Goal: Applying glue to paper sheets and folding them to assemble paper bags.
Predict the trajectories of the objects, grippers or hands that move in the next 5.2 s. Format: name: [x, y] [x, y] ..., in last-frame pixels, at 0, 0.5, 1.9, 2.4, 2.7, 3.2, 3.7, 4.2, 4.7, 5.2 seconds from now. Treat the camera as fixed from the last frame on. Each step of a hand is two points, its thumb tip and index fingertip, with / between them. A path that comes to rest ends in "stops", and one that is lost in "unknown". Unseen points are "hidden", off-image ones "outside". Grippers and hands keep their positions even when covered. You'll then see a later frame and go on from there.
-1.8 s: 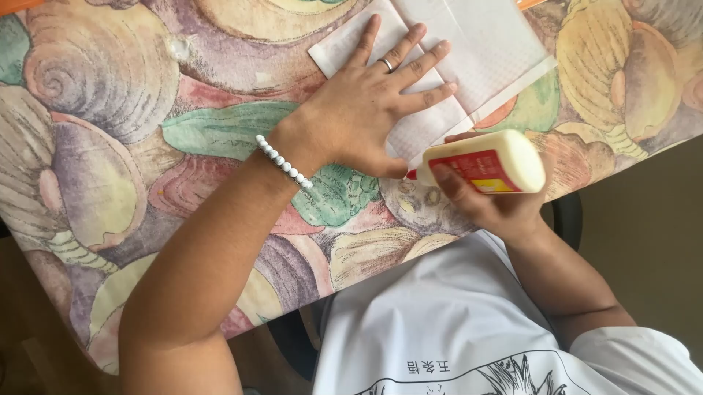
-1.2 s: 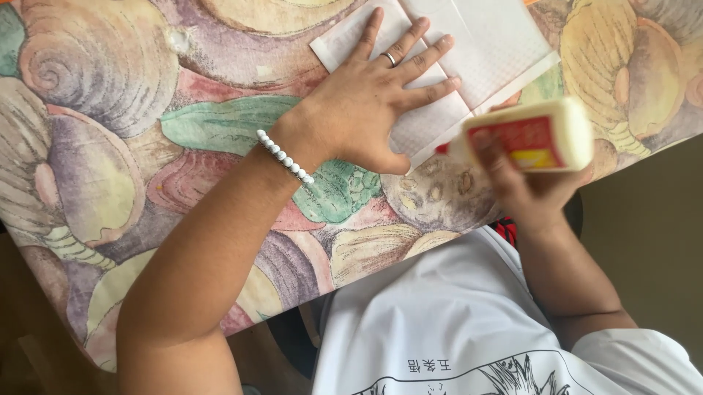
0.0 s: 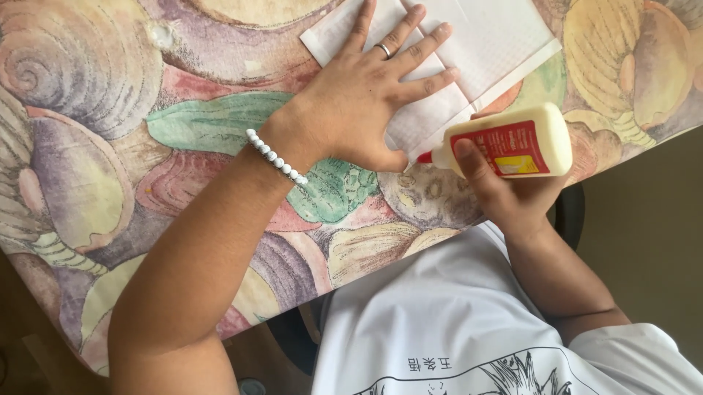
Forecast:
white glue bottle with red nozzle: [503, 146] [522, 133] [675, 62] [612, 90] [518, 134] [518, 136] [495, 145] [495, 144] [547, 109] [534, 117]
white and orange paper bag sheet: [439, 53] [439, 53] [373, 68] [378, 63] [376, 69] [370, 72] stops
left hand: [408, 163]/[454, 75] [405, 159]/[455, 74] [364, 148]/[412, 79] [434, 108]/[425, 75] [411, 155]/[418, 106] [389, 176]/[414, 114] stops
right hand: [462, 143]/[478, 131] [485, 117]/[508, 112] [649, 44]/[679, 28] [573, 89]/[576, 74] [469, 137]/[479, 116] [474, 133]/[484, 118] [456, 139]/[470, 127] [457, 136]/[471, 126] [508, 95]/[531, 91] [493, 109]/[513, 98]

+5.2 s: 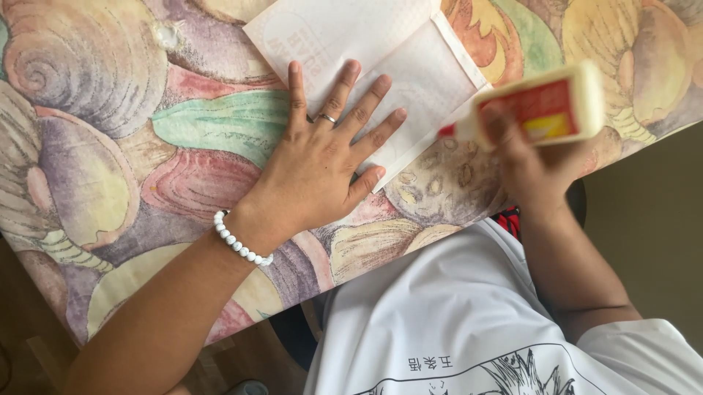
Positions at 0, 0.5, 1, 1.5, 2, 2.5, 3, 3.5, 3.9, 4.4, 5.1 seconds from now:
white glue bottle with red nozzle: [532, 111] [577, 93] [591, 67] [573, 84] outside outside stops
white and orange paper bag sheet: [368, 70] [368, 70] [368, 70] [368, 70] [368, 70] [376, 74] [423, 93] [431, 131] [444, 13] [477, 21] [487, 55]
left hand: [387, 172]/[409, 109] [386, 170]/[406, 111] [387, 170]/[407, 110] [388, 170]/[411, 107] [384, 172]/[418, 138] [376, 174]/[404, 163] [205, 13]/[261, 32] [413, 88]/[420, 113] [390, 36]/[411, 32] outside [465, 3]/outside
right hand: [491, 104]/[510, 93] [538, 78]/[559, 82] [549, 51]/[558, 59] [532, 70]/[549, 69] [568, 5]/outside [428, 48]/outside [479, 47]/outside [460, 37]/[440, 29] outside [506, 9]/outside [520, 2]/outside

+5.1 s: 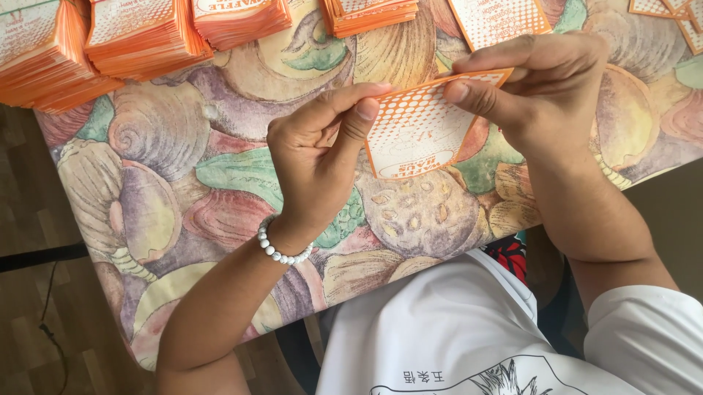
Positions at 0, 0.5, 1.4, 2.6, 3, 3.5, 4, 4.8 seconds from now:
white and orange paper bag sheet: [426, 123] [405, 124] [437, 135] [402, 149] [389, 151] [387, 153] [396, 143] outside
left hand: [372, 103]/[385, 89] [376, 117]/[380, 96] [370, 111]/[347, 142] [337, 177]/[340, 137] [365, 211]/[357, 155] [357, 212]/[351, 159] [381, 228]/[379, 178] [429, 170]/[434, 152]
right hand: [442, 88]/[464, 63] [405, 101]/[412, 93] [487, 128]/[545, 27] [415, 83]/[415, 84] [360, 147]/[356, 137] [362, 141]/[368, 153] [475, 135]/[480, 116] outside

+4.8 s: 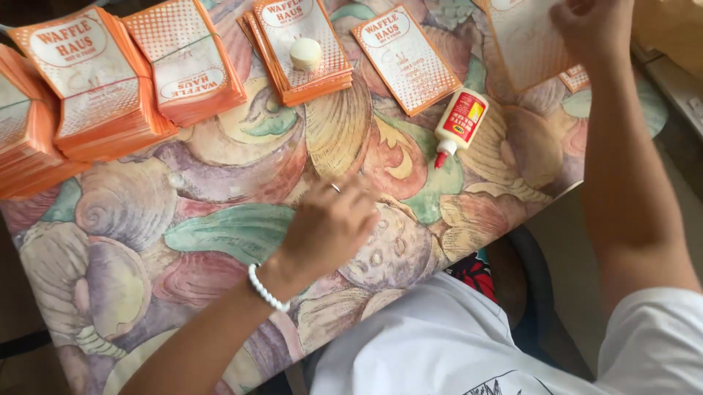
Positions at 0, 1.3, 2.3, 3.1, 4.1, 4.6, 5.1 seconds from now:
white glue bottle with red nozzle: [460, 121] [460, 121] [510, 110] [394, 223] [429, 205] [425, 206] [415, 207]
white and orange paper bag sheet: [533, 35] [554, 38] [554, 38] hidden hidden hidden hidden
white and orange paper bag sheet: [404, 59] [362, 136] [342, 167] stops
left hand: [379, 209]/[381, 193] [326, 218]/[333, 184] [337, 230]/[342, 197] [348, 239]/[353, 199] stops
right hand: [563, 9]/[574, 13] [363, 198]/[359, 164] [518, 97]/[494, 101] [367, 241]/[374, 216] [401, 205]/[413, 190] [398, 207]/[410, 189] [388, 210]/[400, 196]

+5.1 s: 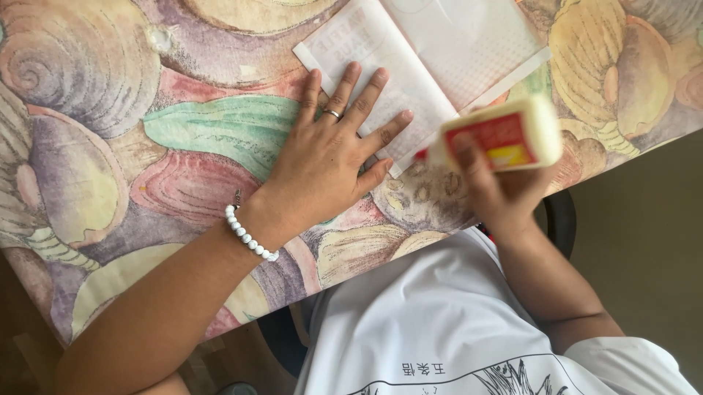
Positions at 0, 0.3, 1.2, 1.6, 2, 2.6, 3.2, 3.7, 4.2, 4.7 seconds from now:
white glue bottle with red nozzle: [497, 138] [542, 113] [524, 120] [640, 76] [667, 52] [519, 19] [614, 11] [469, 164] [469, 156] [471, 152]
white and orange paper bag sheet: [422, 64] [422, 64] [422, 64] [394, 78] [361, 73] [362, 86] [367, 75] stops
left hand: [393, 165]/[413, 113] [393, 163]/[412, 113] [393, 162]/[412, 112] [390, 187]/[401, 137] [408, 151]/[411, 104] [412, 153]/[419, 98] [431, 115]/[431, 61] [373, 182]/[399, 134] [368, 183]/[396, 135] [367, 182]/[395, 134]
right hand: [460, 137]/[477, 121] [513, 104]/[521, 99] [491, 113]/[509, 105] [621, 65]/[618, 69] [652, 42]/[639, 46] [468, 43]/[484, 31] [570, 5]/[571, 1] [429, 179]/[442, 142] [435, 155]/[455, 134] [440, 151]/[458, 133]

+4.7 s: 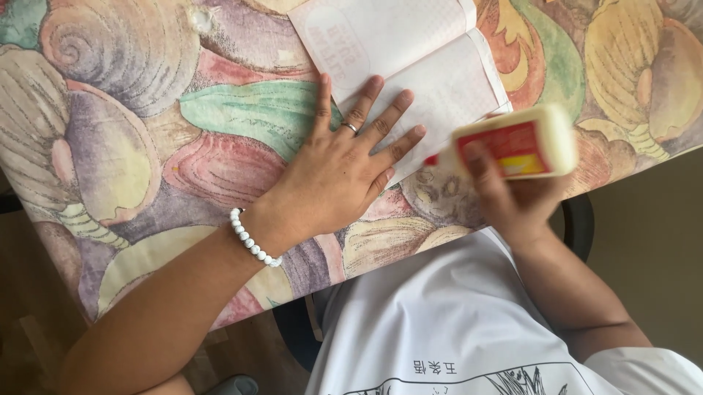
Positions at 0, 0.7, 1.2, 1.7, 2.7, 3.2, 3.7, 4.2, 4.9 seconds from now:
white glue bottle with red nozzle: [507, 147] [505, 154] [544, 135] [598, 107] [673, 41] [666, 38] [649, 19] stops
white and orange paper bag sheet: [400, 68] [400, 68] [400, 68] [400, 68] [400, 68] [400, 68] [400, 68] [406, 63] [457, 153]
left hand: [397, 174]/[429, 127] [395, 176]/[431, 128] [394, 176]/[430, 126] [396, 176]/[428, 128] [395, 175]/[425, 130] [394, 176]/[424, 132] [394, 182]/[429, 146] [399, 177]/[428, 152] [433, 110]/[450, 148]
right hand: [473, 145]/[491, 128] [469, 154]/[487, 135] [506, 133]/[526, 123] [560, 98]/[572, 92] [638, 35]/[639, 47] [627, 28]/[627, 42] [458, 48]/outside [453, 54]/[445, 6] [495, 76]/[490, 67]

